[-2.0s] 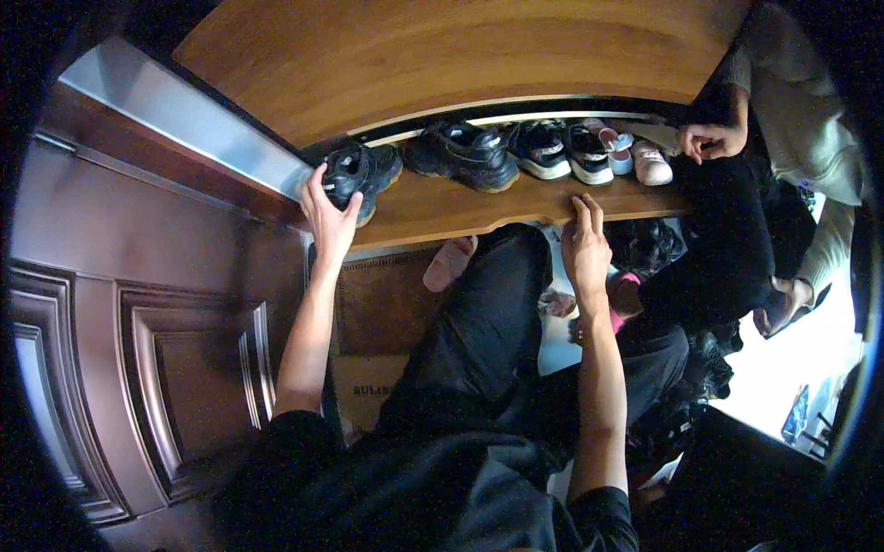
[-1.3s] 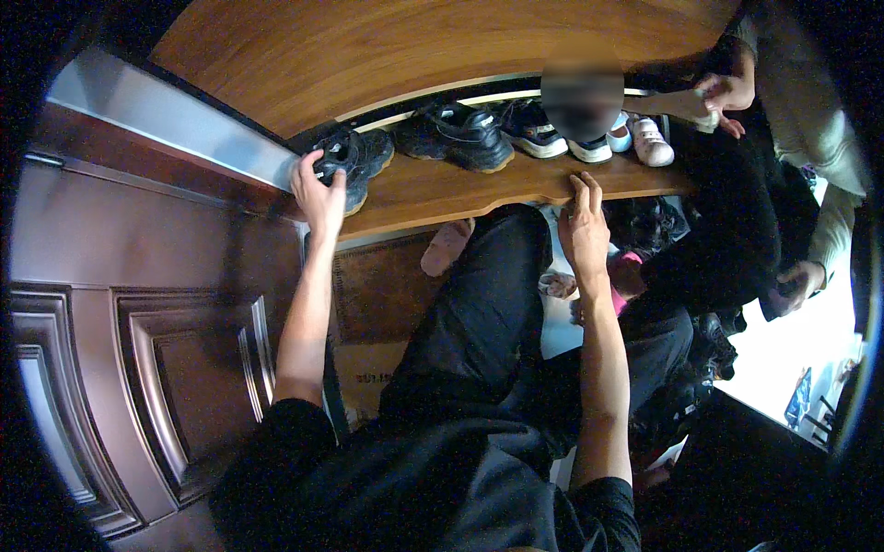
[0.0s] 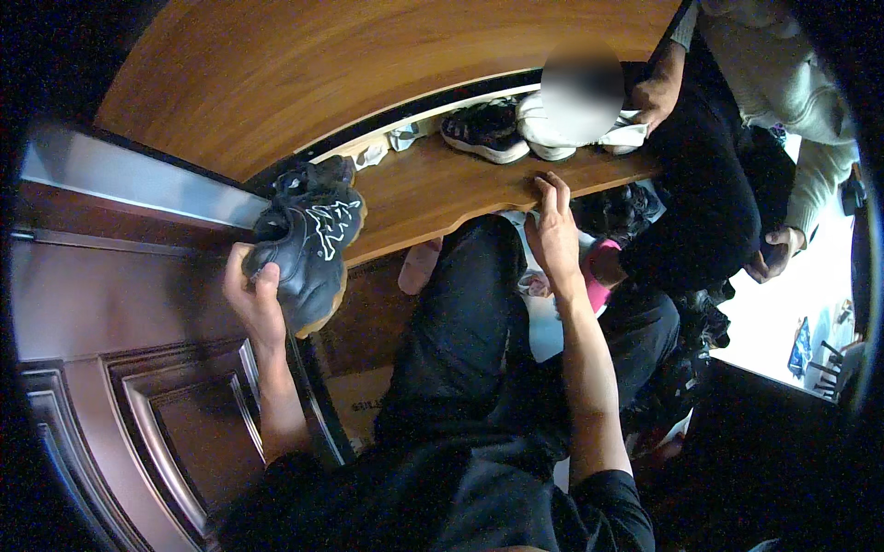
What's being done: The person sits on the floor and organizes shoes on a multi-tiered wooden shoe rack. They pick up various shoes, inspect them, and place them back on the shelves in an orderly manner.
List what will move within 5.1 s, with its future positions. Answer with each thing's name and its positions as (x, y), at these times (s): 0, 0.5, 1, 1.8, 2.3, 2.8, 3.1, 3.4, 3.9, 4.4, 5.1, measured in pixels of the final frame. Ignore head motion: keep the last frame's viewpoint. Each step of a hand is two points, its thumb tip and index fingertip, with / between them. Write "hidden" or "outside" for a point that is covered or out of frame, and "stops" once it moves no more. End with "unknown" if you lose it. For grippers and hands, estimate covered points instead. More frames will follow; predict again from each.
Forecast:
black sneaker with tan sole: (309, 257) (351, 195) stops
small black shoe with white sole: (483, 132) (483, 132) (483, 132) (483, 132) (483, 132) (438, 143) (419, 146) (413, 146) stops
small black shoe with white sole: (550, 146) (550, 146) (550, 146) (550, 146) (537, 121) (500, 144) (477, 143) (463, 147) stops
cream flat shoe: (580, 130) (580, 130) (580, 130) (580, 130) (580, 130) (580, 130) (580, 130) (580, 130) (580, 130) (528, 129) (505, 142)
left hand: (271, 262)/(265, 257) (337, 193)/(320, 183) (362, 180)/(339, 178) (448, 217)/(448, 196) (455, 228)/(457, 191) (457, 222)/(458, 190) (460, 226)/(448, 193) (456, 204)/(441, 168) (447, 203)/(434, 168) (446, 202)/(437, 179) (444, 202)/(438, 181)
right hand: (536, 217)/(541, 179) (539, 215)/(540, 177) (537, 219)/(540, 179) (534, 221)/(539, 179) (539, 159)/(535, 128) (457, 170)/(459, 146) (429, 165)/(424, 143) (471, 164)/(465, 150) (479, 177)/(484, 165) (552, 148)/(552, 134) (532, 155)/(532, 141)

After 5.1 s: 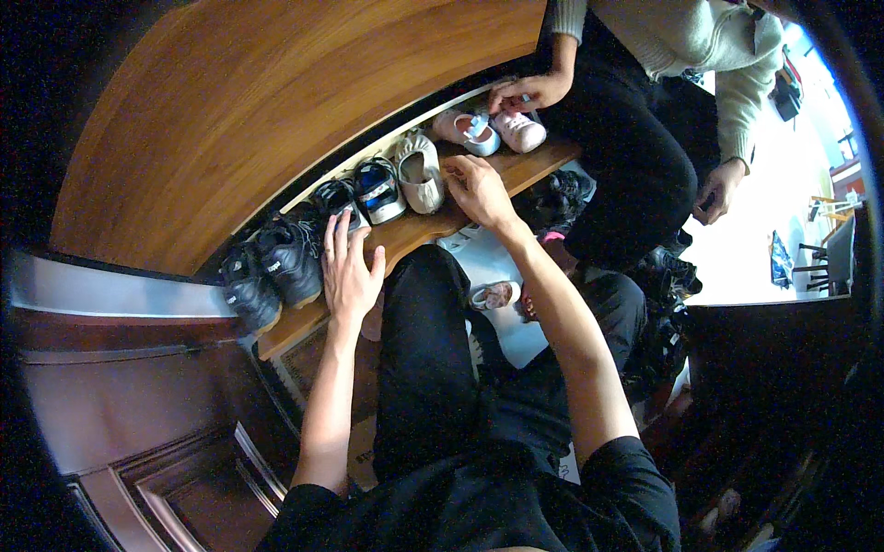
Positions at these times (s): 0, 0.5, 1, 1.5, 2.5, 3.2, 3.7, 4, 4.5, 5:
pink toddler shoe: (519, 130) (519, 130) (519, 130) (519, 130) (519, 130) (519, 130) (519, 130) (476, 186) (466, 181) (465, 178)
right hand: (447, 178)/(445, 165) (450, 183)/(447, 176) (451, 187)/(451, 180) (455, 182)/(457, 176) (450, 188)/(452, 179) (475, 210)/(469, 201) (489, 231)/(484, 218) (506, 211)/(500, 190) (488, 199)/(501, 174) (484, 189)/(476, 159)

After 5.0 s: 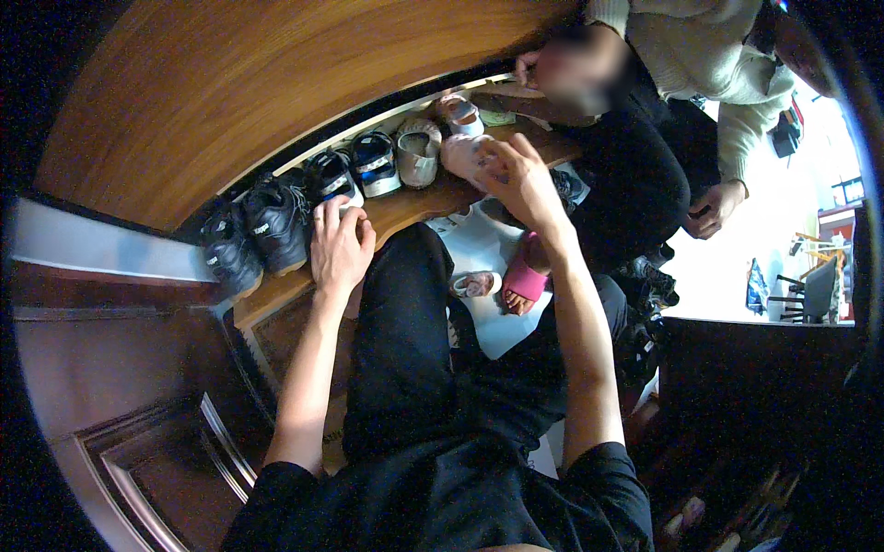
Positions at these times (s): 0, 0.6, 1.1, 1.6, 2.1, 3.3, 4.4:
cream flat shoe: (522, 103) (522, 103) (522, 103) (522, 103) (522, 103) (522, 103) (422, 141)
pink toddler shoe: (472, 160) (475, 162) (475, 162) (475, 162) (483, 136) (472, 113) (472, 113)
pink toddler shoe: (460, 115) (462, 117) (487, 120) (509, 106) stops
right hand: (484, 175)/(481, 145) (485, 143)/(470, 123) (484, 130)/(481, 115) (514, 129)/(516, 108) (485, 166)/(480, 142) (465, 165)/(472, 155) (451, 167)/(453, 145)

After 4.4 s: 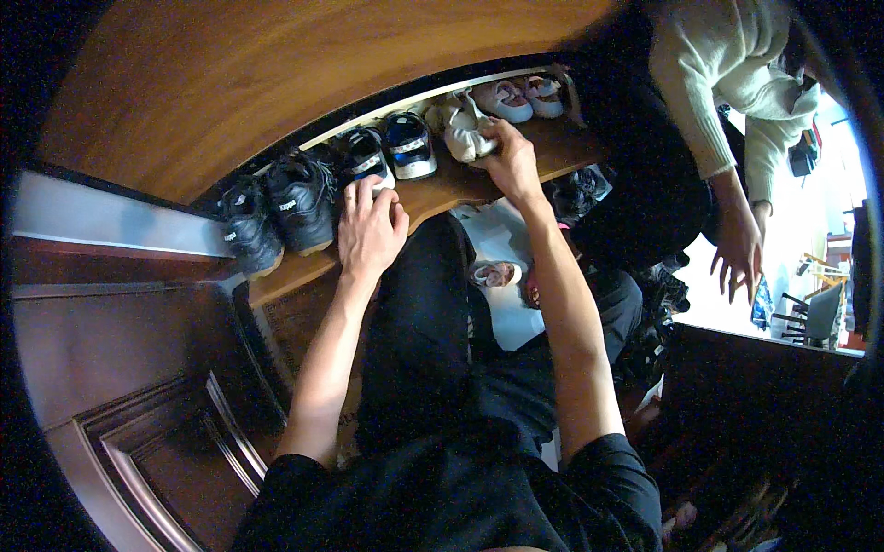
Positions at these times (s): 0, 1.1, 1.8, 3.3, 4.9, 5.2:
left hand: (398, 207)/(391, 201) (395, 206)/(389, 200) (388, 207)/(383, 204) (402, 209)/(397, 197) (390, 204)/(390, 195) (370, 193)/(368, 185)
right hand: (483, 155)/(487, 133) (440, 168)/(478, 113) (448, 153)/(471, 115) (514, 212)/(520, 175) (502, 213)/(504, 173) (481, 209)/(488, 168)

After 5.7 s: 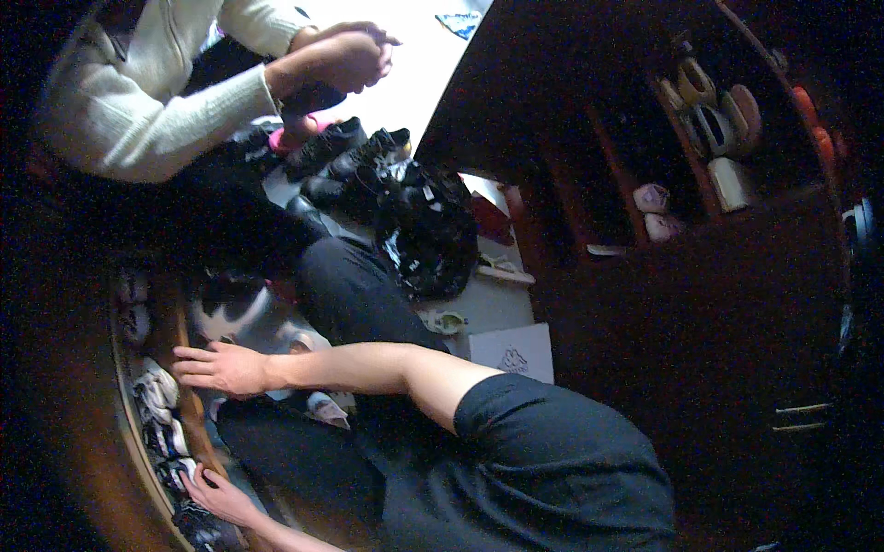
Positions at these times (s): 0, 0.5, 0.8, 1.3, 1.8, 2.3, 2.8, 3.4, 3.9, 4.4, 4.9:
wooden tilt-out shoe rack door: (62, 373) (62, 373) (62, 373) (62, 373) (62, 373) (62, 373) (62, 373) (62, 373) hidden (82, 464) hidden
left hand: (201, 472)/(196, 468) (213, 468)/(205, 465) (216, 467)/(209, 466) (215, 465)/(208, 464) (214, 464)/(207, 463) (214, 463)/(207, 462) (214, 469)/(206, 466) (149, 528)/(126, 525) unknown
right hand: (219, 389)/(182, 378) (227, 372)/(186, 373) (229, 368)/(190, 368) (236, 370)/(190, 367) (231, 368)/(187, 364) (231, 370)/(189, 365) (227, 374)/(187, 374) (228, 364)/(191, 364) (230, 373)/(190, 371) (225, 362)/(186, 364) (226, 366)/(189, 366)

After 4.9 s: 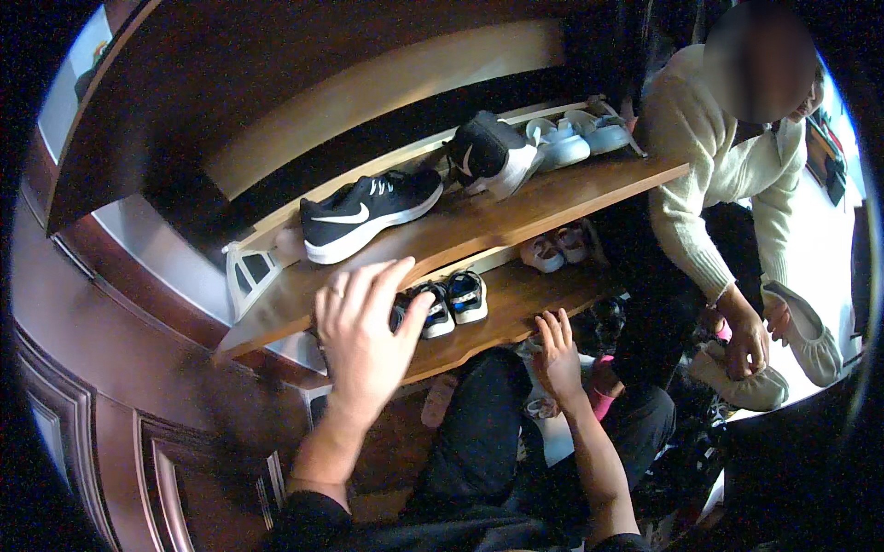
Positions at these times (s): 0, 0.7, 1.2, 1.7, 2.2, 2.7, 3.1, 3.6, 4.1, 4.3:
wooden tilt-out shoe rack door: (456, 237) (502, 232) stops
black Nike running shoe: (369, 213) (376, 185) (464, 211) (464, 211) (464, 211) (442, 190) (451, 193) stops
black Nike running shoe: (492, 155) (492, 155) (506, 155) (471, 146) (502, 170) stops
left hand: (415, 294)/(401, 266) (358, 128)/(361, 109) (474, 120)/(462, 110) (441, 89)/(448, 87) (494, 140)/(488, 137) (422, 186)/(420, 179) (345, 176)/(346, 169) (292, 230)/(298, 218) stops
right hand: (546, 351)/(539, 318) (543, 329)/(540, 315) (543, 331)/(540, 314) (539, 334)/(535, 314) (543, 332)/(535, 318) (542, 334)/(536, 322) (555, 333)/(548, 317) (531, 329)/(528, 316) stops

